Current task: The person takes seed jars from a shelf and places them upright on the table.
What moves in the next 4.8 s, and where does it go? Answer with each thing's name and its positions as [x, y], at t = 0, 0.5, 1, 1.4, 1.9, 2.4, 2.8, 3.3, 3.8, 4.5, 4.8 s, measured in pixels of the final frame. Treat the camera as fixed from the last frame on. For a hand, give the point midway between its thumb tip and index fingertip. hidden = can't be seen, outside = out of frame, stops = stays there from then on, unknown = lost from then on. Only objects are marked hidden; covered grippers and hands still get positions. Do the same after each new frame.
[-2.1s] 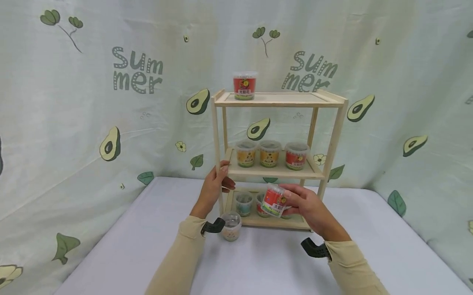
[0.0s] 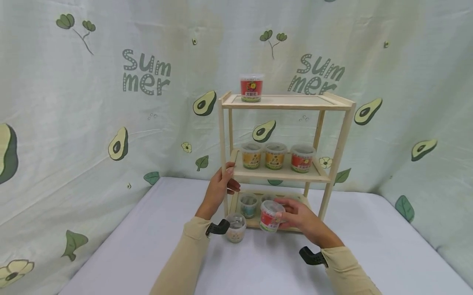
red-label seed jar: [271, 216] [266, 221] [263, 224] [260, 226] [259, 228] stops
right hand: [278, 210] [272, 215] [268, 220] [265, 222] [264, 225] [263, 226] [266, 220] [273, 212] [279, 202] [288, 179] [292, 162]

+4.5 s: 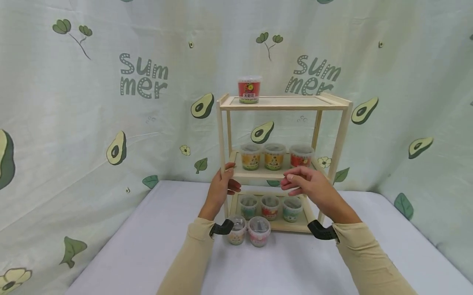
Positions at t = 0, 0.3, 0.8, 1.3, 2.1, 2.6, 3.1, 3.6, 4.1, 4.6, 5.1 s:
red-label seed jar: [249, 90] [249, 90] [249, 90] [249, 90] [249, 90] [249, 90] [249, 90] [248, 90] [252, 91] [273, 77] [302, 90]
right hand: [288, 179] [291, 162] [308, 118] [300, 82] [273, 79] [264, 76] [253, 77] [246, 80] [251, 82] [273, 66] [311, 78]

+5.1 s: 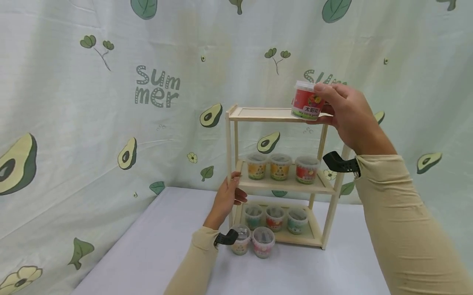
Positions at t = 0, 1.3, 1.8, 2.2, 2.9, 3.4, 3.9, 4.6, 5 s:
red-label seed jar: [307, 101] [317, 177] [314, 189] [307, 196] [308, 203] [307, 209] [302, 216] [297, 229] [293, 235]
right hand: [316, 89] [327, 169] [324, 181] [315, 189] [314, 196] [314, 202] [309, 209] [300, 223] [297, 230]

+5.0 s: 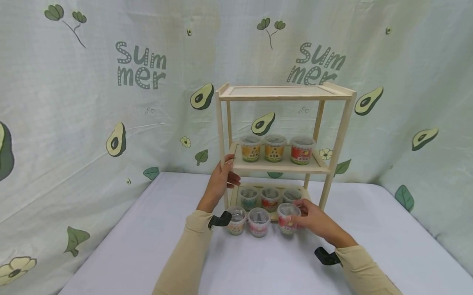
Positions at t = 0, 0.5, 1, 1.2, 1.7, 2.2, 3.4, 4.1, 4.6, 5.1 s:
right hand: [293, 213] [290, 215] [287, 218] [286, 219] [286, 219] [294, 214] [318, 163] [315, 144] [312, 135] [306, 139]

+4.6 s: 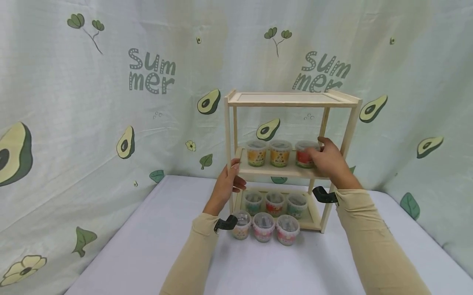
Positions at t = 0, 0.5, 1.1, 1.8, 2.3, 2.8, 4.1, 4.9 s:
red-label seed jar: [307, 154] [305, 156] [308, 157] [313, 164] [319, 171] [321, 180] [326, 201] [321, 214]
right hand: [317, 140] [311, 144] [318, 146] [321, 154] [329, 163] [331, 172] [333, 193] [324, 205]

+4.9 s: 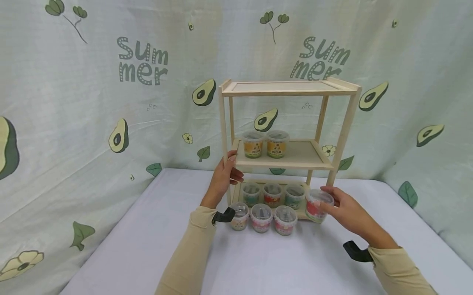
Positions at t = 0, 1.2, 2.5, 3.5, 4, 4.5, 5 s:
red-label seed jar: [319, 206] [312, 220] [309, 220] stops
right hand: [321, 197] [313, 217] [313, 218] [317, 212] [322, 199] [321, 182] [318, 164]

